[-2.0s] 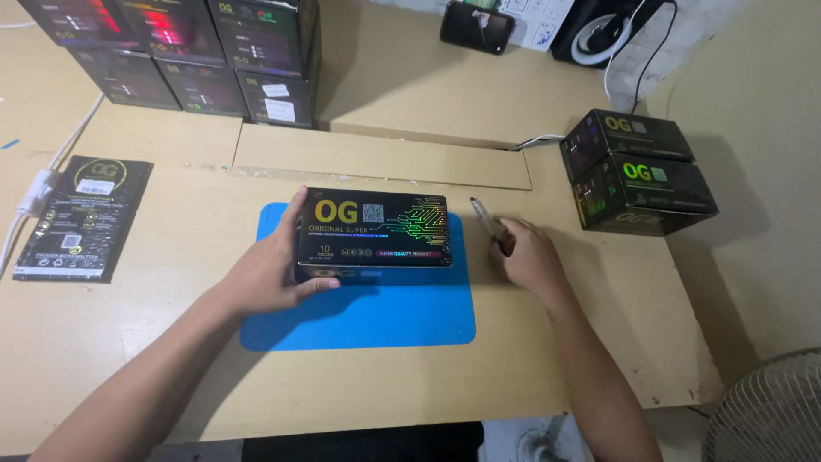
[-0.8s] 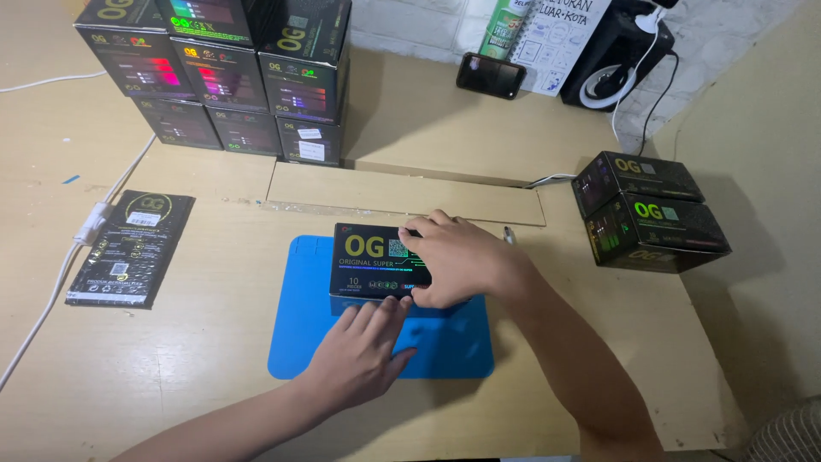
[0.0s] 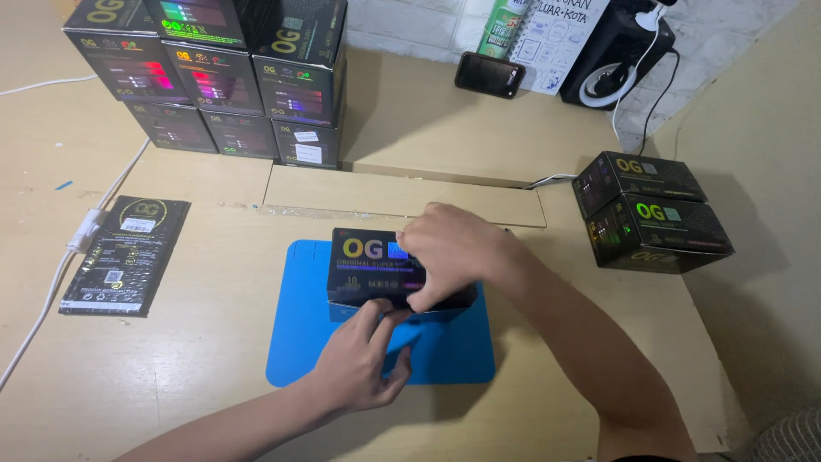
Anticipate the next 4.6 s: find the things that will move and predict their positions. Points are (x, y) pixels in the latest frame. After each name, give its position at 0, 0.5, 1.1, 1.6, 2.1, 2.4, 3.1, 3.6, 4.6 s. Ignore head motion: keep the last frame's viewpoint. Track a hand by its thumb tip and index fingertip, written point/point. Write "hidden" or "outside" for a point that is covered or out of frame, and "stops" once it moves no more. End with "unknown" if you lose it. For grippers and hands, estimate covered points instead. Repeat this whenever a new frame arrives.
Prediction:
black OG cardboard box: (395, 273) (407, 255) (404, 260) (402, 264) (404, 268) (404, 272) (415, 273) (430, 280) (338, 280)
stack of black OG pouches: hidden (403, 262) (403, 262) (402, 266) (404, 267) (404, 271) (423, 275) (433, 284) (323, 321)
left hand: (410, 351)/(408, 313) (404, 336)/(403, 297) (329, 269)/(313, 280) (332, 266)/(327, 270) (330, 266)/(329, 272) (331, 265)/(330, 272) (417, 337)/(425, 231) (412, 332)/(414, 239) (291, 299)/(345, 258)
right hand: (412, 301)/(430, 258) (451, 159)/(457, 150) (403, 250)/(408, 220) (477, 246)/(444, 209) (471, 277)/(446, 232) (456, 269)/(445, 233) (490, 271)/(486, 249) (546, 245)/(530, 225) (345, 305)/(350, 216)

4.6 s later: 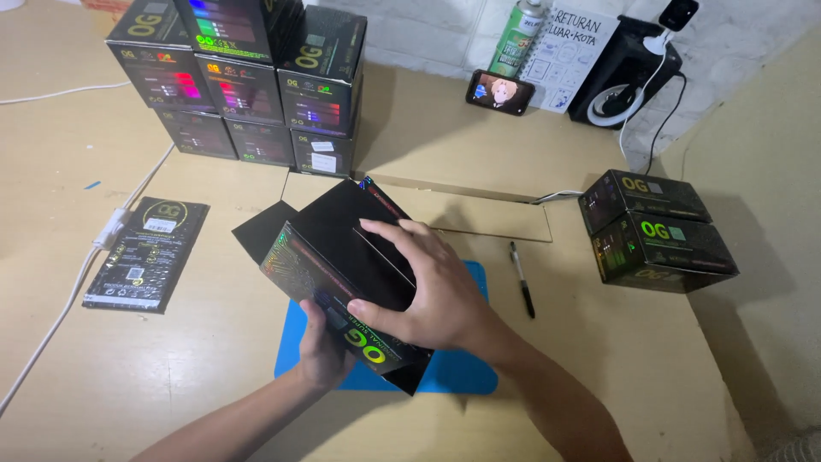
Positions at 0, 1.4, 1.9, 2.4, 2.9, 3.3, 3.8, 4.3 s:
black OG cardboard box: (353, 282) (507, 225) (490, 222) (467, 209) (404, 182) (398, 173) (406, 180) (406, 180)
stack of black OG pouches: (336, 321) (361, 289) (383, 312) (393, 323) (397, 325) (394, 324) (393, 313) (414, 318)
left hand: (304, 300)/(356, 263) (330, 281)/(353, 277) (344, 299)/(381, 306) (358, 307)/(389, 311) (361, 304)/(388, 301) (363, 304)/(388, 300) (388, 325)/(383, 291) (414, 376)/(378, 289)
right hand: (357, 307)/(365, 224) (565, 236)/(531, 222) (498, 263)/(483, 261) (486, 221)/(506, 171) (406, 217)/(406, 207) (400, 210)/(402, 187) (427, 371)/(438, 272) (417, 375)/(424, 295)

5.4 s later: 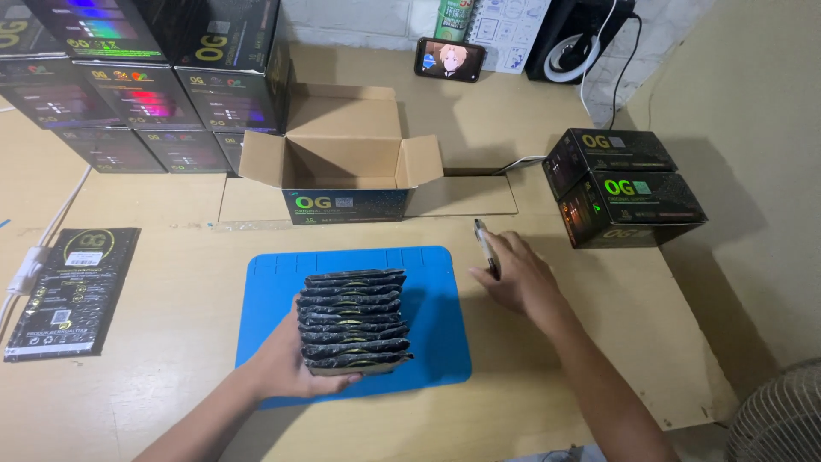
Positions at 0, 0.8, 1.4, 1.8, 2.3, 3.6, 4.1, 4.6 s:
black and clear pen: (488, 249) (549, 259) stops
stack of black OG pouches: (354, 321) (478, 231) (488, 220) (490, 224) hidden (479, 221) stops
black OG bubble pouch: hidden hidden hidden hidden (464, 210) (444, 281) (412, 254) (359, 323)
blue silicone mat: (353, 323) (353, 323) (353, 323) (353, 323) (354, 327) (364, 362) stops
left hand: (356, 381)/(367, 337) (495, 251)/(456, 214) (513, 215)/(472, 215) (488, 209)/(446, 201) (396, 352)/(396, 291) (411, 398)/(407, 314) (391, 349)/(388, 298) (387, 378)/(327, 272)
right hand: (473, 268)/(485, 229) (514, 280)/(496, 239) (504, 235)/(499, 243) (519, 240)/(509, 235) (468, 250)/(469, 231) (478, 311)/(470, 277) (425, 295)/(428, 256) (359, 405)/(350, 365)

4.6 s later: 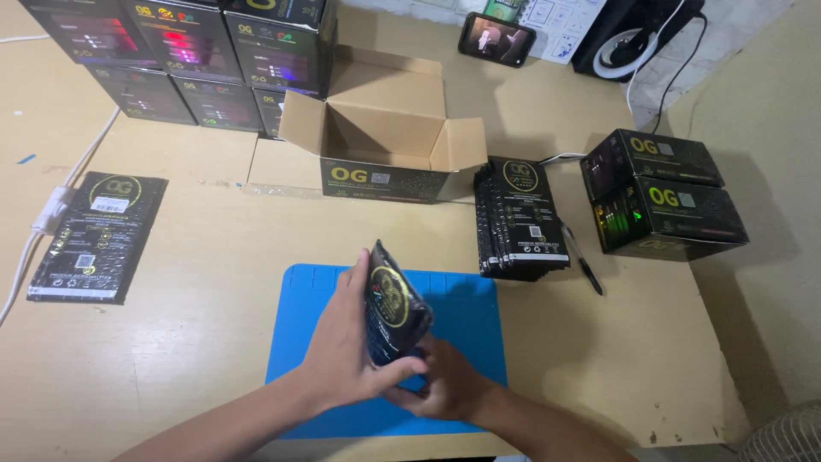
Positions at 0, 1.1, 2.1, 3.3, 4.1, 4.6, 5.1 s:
black OG bubble pouch: (395, 308) (353, 288) (346, 264) stops
phone screen with orange flex cable: hidden (469, 267) (423, 292) (422, 257) stops
left hand: (422, 367)/(366, 252) (378, 324)/(396, 261) (398, 317)/(413, 292) (410, 325)/(425, 365) (421, 334)/(419, 346) (422, 330)/(427, 336) (419, 331)/(424, 335)
right hand: (382, 388)/(376, 347) (537, 263)/(510, 271) (448, 305)/(434, 319) (436, 318)/(430, 321) (423, 329)/(422, 331) (425, 326)/(429, 337) (428, 326)/(434, 338)

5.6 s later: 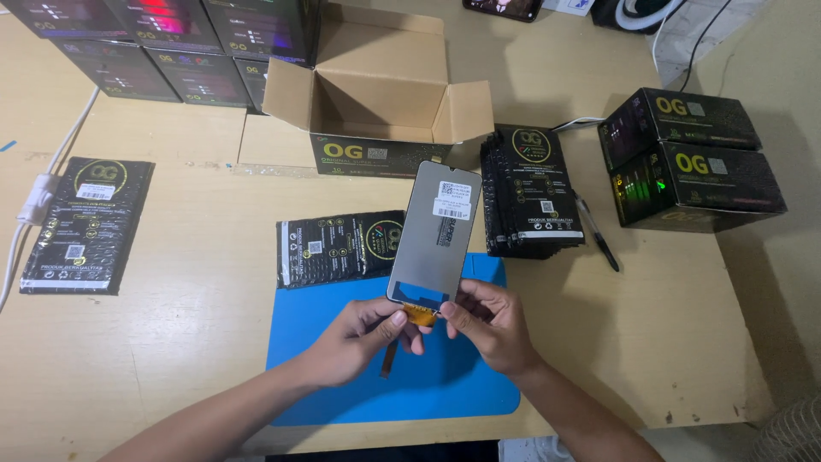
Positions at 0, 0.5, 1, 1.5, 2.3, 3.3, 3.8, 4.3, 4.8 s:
phone screen with orange flex cable: (434, 237) (469, 216) (473, 213) (428, 236) (411, 248) (402, 298) (399, 297) (427, 275) (430, 276)
left hand: (405, 316)/(431, 329) (415, 330)/(422, 281) (426, 373)/(439, 349) (415, 379)/(420, 354) (398, 334)/(405, 327) (417, 346)/(423, 332) (413, 339)/(415, 331) (418, 344)/(427, 331) (412, 342)/(419, 337)
right hand: (443, 308)/(453, 325) (471, 286)/(471, 305) (485, 273)/(472, 261) (443, 296)/(450, 314) (434, 319)/(437, 327) (438, 333)/(416, 335) (436, 328)/(422, 336) (440, 335)/(425, 292) (427, 354)/(415, 309)

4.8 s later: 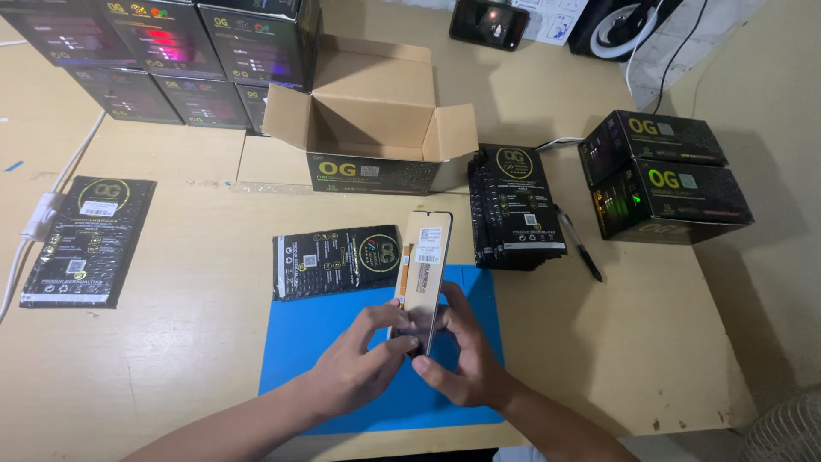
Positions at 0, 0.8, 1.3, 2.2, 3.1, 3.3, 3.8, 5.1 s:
phone screen with orange flex cable: (421, 282) (415, 282) (392, 312) (401, 308) (408, 276) (400, 296) (435, 344) (409, 309)
left hand: (405, 346)/(410, 341) (395, 344)/(412, 336) (393, 342)/(387, 346) (411, 359)/(398, 346) (387, 313)/(384, 262) (396, 324)/(392, 272) (422, 367)/(435, 314) (397, 335)/(405, 287)
right hand: (418, 356)/(406, 314) (416, 361)/(423, 269) (388, 390)/(394, 291) (400, 401)/(411, 279) (414, 334)/(445, 260) (396, 373)/(440, 274) (460, 319)/(479, 256) (393, 388)/(411, 275)

